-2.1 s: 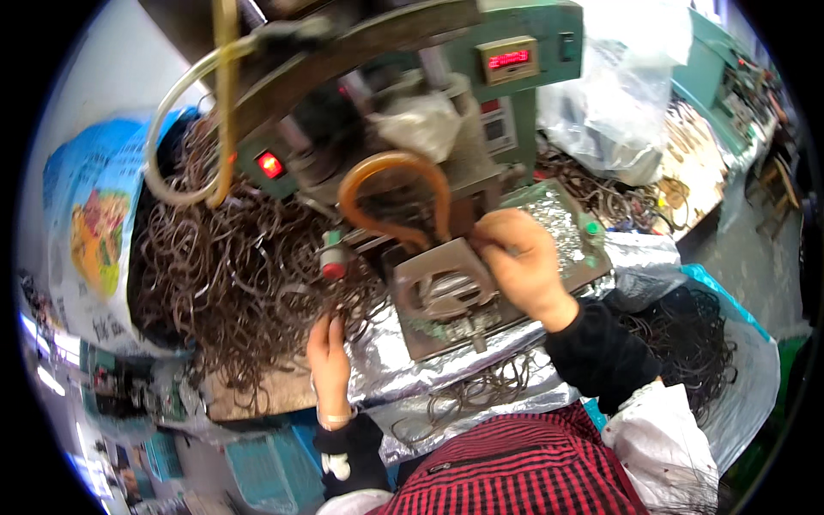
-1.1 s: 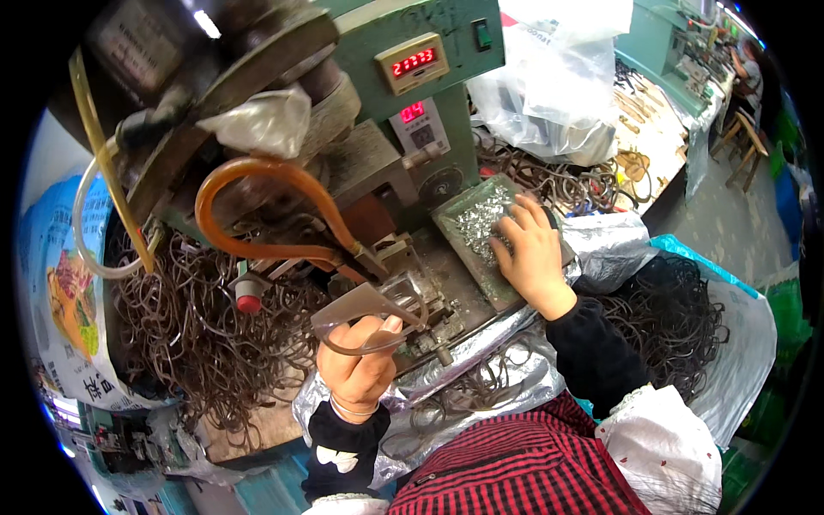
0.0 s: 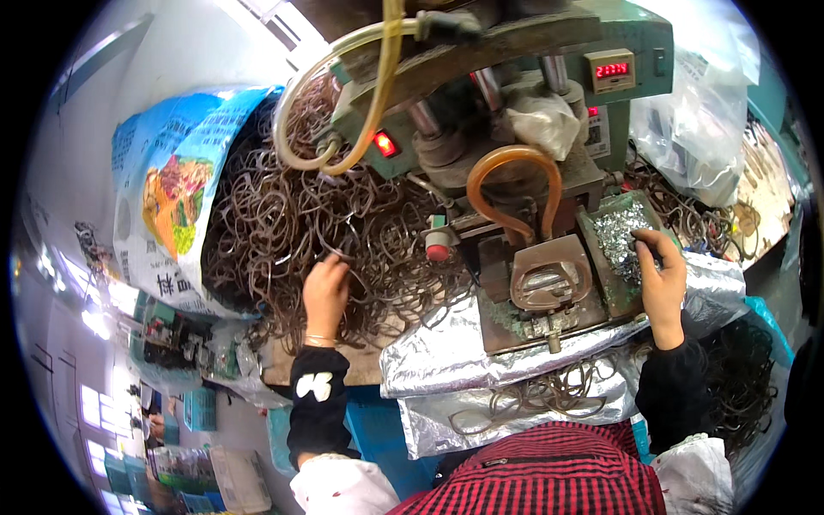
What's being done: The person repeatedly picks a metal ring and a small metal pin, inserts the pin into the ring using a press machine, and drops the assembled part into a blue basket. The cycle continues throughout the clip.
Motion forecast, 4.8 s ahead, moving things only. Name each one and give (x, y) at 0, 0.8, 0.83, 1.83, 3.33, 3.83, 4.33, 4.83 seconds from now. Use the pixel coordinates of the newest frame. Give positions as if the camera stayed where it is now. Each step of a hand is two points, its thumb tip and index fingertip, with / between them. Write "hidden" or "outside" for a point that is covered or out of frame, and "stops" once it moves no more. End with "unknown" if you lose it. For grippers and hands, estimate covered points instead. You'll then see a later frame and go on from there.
brown eyeglass frame: hidden (279, 153) (280, 149) (353, 302) (502, 280) (527, 279) stops
left hand: (340, 272)/(342, 263) (281, 173)/(297, 173) (279, 170)/(298, 172) (390, 308)/(363, 263) (508, 296)/(537, 289) (473, 338)/(479, 319) (380, 269)/(376, 267) (363, 271)/(360, 259)
right hand: (643, 245)/(642, 234) (608, 236)/(607, 226) (605, 232)/(605, 222) (556, 291)/(559, 276) (646, 235)/(652, 235) (614, 241)/(611, 233) (625, 226)/(625, 218) (609, 271)/(606, 252)

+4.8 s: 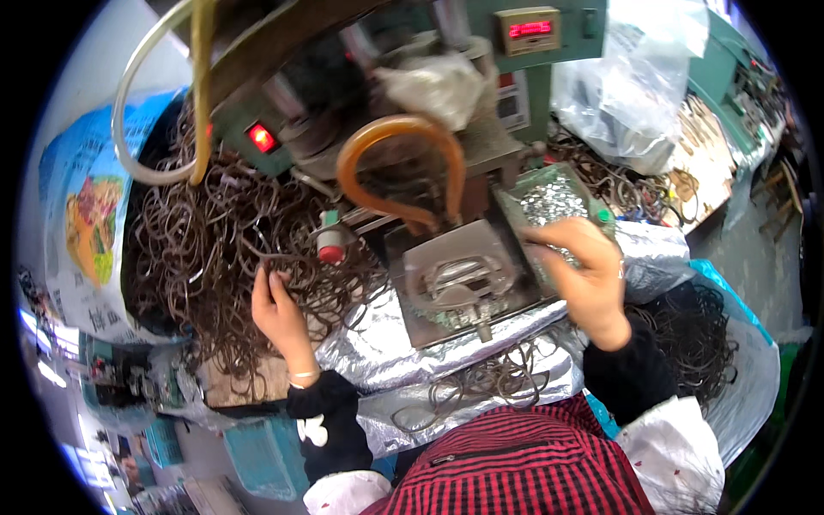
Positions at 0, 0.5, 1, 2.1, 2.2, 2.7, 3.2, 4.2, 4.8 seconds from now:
brown eyeglass frame: hidden (278, 219) (444, 264) (476, 255) (476, 255) (476, 255) hidden hidden hidden
brown eyeglass frame: hidden hidden hidden hidden hidden (292, 239) (262, 240) (501, 251) (505, 237)
left hand: (278, 274)/(275, 261) (292, 259)/(267, 224) (434, 290)/(463, 282) (302, 245)/(311, 232) (290, 244)/(296, 233) (286, 262)/(285, 245) (308, 256)/(283, 227) (450, 304)/(471, 288) (318, 245)/(312, 241)
right hand: (543, 250)/(538, 230) (471, 245)/(480, 196) (561, 228)/(566, 218) (557, 214)/(558, 203) (583, 231)/(584, 219) (509, 230)/(510, 207) (474, 260)/(483, 205) (576, 209)/(580, 203) (559, 223)/(562, 214)

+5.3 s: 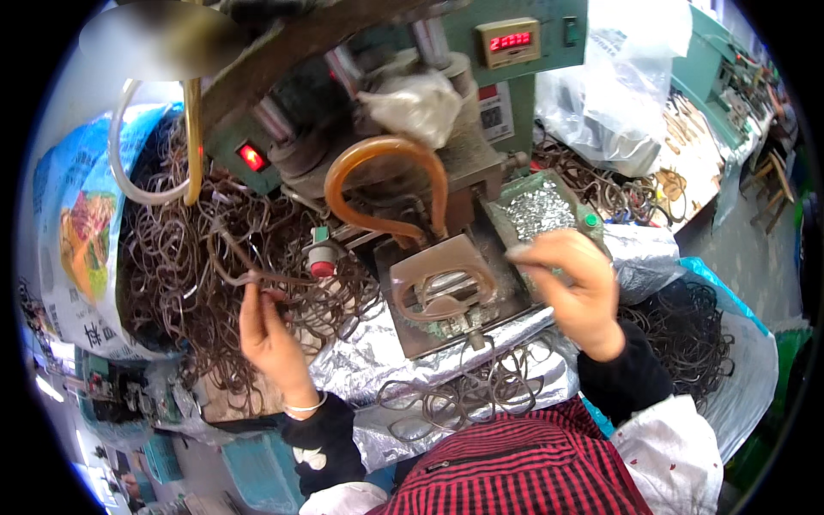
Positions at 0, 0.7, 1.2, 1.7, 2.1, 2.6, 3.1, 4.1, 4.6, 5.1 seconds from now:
brown eyeglass frame: (255, 270) (261, 271) (411, 289) (432, 278) (436, 297) (436, 297) (500, 324) hidden hidden hidden
brown eyeglass frame: hidden hidden hidden hidden hidden hidden hidden (304, 256) (514, 504) (422, 258)
left hand: (269, 301)/(255, 281) (298, 288)/(268, 253) (429, 302)/(450, 294) (419, 319)/(433, 302) (337, 324)/(332, 308) (292, 265)/(290, 266) (305, 267)/(306, 265) (295, 249)/(315, 244) (496, 494)/(522, 482) (412, 306)/(433, 295)
right hand: (530, 266)/(524, 253) (461, 276)/(465, 218) (545, 221)/(551, 214) (558, 220)/(561, 219) (582, 271)/(581, 272) (561, 268)/(559, 258) (465, 239)/(469, 195) (460, 252)/(456, 209) (558, 258)/(556, 233) (552, 233)/(558, 227)

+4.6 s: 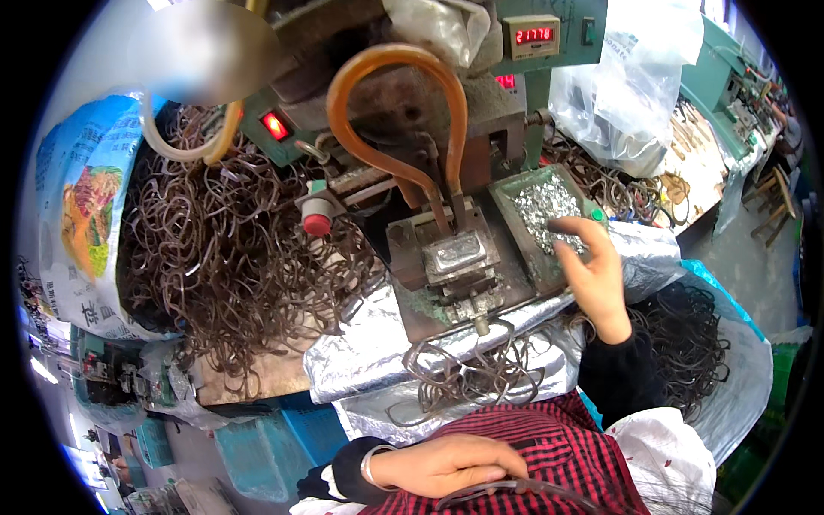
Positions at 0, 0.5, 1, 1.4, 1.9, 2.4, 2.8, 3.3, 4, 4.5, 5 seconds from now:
brown eyeglass frame: (518, 489) (434, 232) (447, 254) (473, 242) (446, 256) (446, 256) (446, 256) hidden hidden hidden hidden
brown eyeglass frame: hidden hidden hidden hidden hidden hidden (295, 275) (279, 191) (440, 255) (485, 245) (485, 245)
left hand: (497, 482)/(522, 470) (417, 287)/(440, 275) (430, 287)/(455, 275) (443, 287)/(462, 273) (298, 298)/(293, 285) (323, 301)/(314, 291) (296, 302)/(285, 286) (305, 240)/(291, 207) (431, 281)/(449, 282) (261, 335)/(255, 323) (301, 292)/(300, 308)
right hand: (560, 248)/(559, 223) (554, 225)/(560, 219) (578, 191)/(573, 185) (540, 224)/(535, 215) (537, 216)/(539, 208) (567, 264)/(561, 251) (471, 233)/(478, 196) (465, 241)/(469, 199) (553, 209)/(560, 203) (570, 219)/(571, 212) (603, 239)/(603, 229)

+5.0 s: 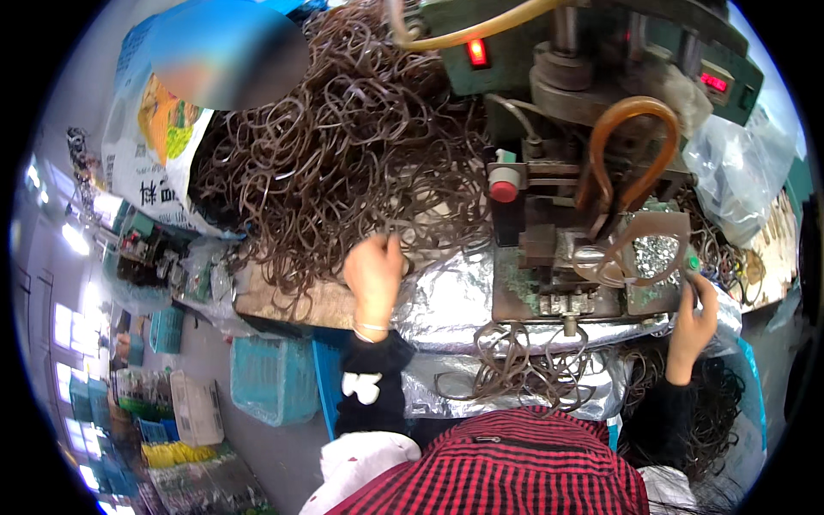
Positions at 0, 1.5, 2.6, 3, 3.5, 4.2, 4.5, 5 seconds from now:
brown eyeglass frame: hidden hidden hidden (365, 216) (414, 222) (523, 221) (544, 245) (601, 249)
left hand: (393, 235)/(385, 250) (546, 272)/(588, 267) (236, 221)/(235, 216) (377, 257)/(375, 243) (414, 246)/(411, 226) (528, 263)/(558, 247) (553, 271)/(590, 267) (528, 297)/(542, 285)
right hand: (689, 286)/(692, 277) (650, 255)/(658, 246) (665, 237)/(666, 227) (697, 314)/(698, 305) (603, 234)/(614, 209) (613, 260)/(617, 215) (647, 247)/(656, 234) (662, 245)/(666, 241)

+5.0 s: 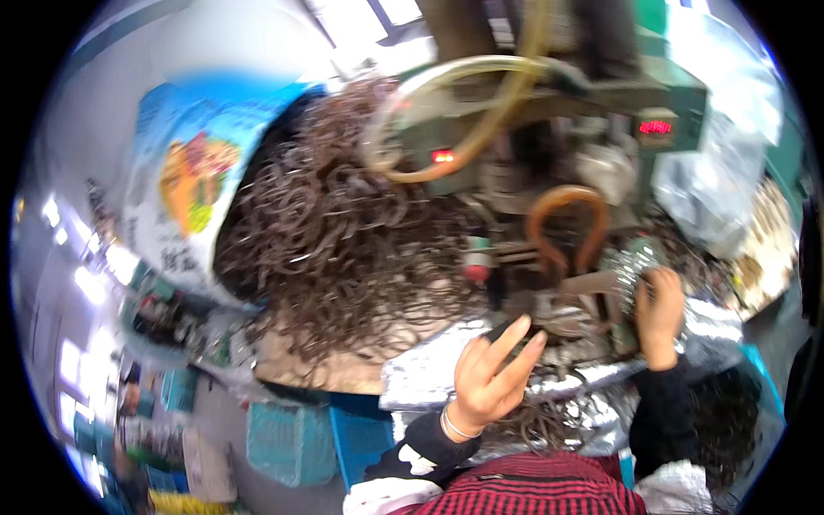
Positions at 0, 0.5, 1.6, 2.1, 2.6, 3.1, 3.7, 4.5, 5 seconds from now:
brown eyeglass frame: hidden hidden (494, 268) (574, 301) (576, 302) (576, 302) (576, 302) hidden hidden
brown eyeglass frame: hidden hidden hidden hidden hidden hidden (427, 295) (425, 230) (431, 233)
left hand: (510, 352)/(519, 341) (268, 230)/(270, 221) (470, 305)/(474, 281) (532, 327)/(558, 321) (506, 341)/(516, 330) (265, 243)/(264, 240) (415, 311)/(405, 297) (439, 269)/(433, 242) (444, 273)/(442, 245)
right hand: (644, 284)/(647, 279) (640, 280)/(642, 275) (573, 321)/(578, 272) (643, 280)/(649, 276) (654, 290)/(657, 286) (649, 295)/(651, 288) (575, 287)/(583, 265) (561, 294)/(575, 259) (571, 325)/(579, 269)

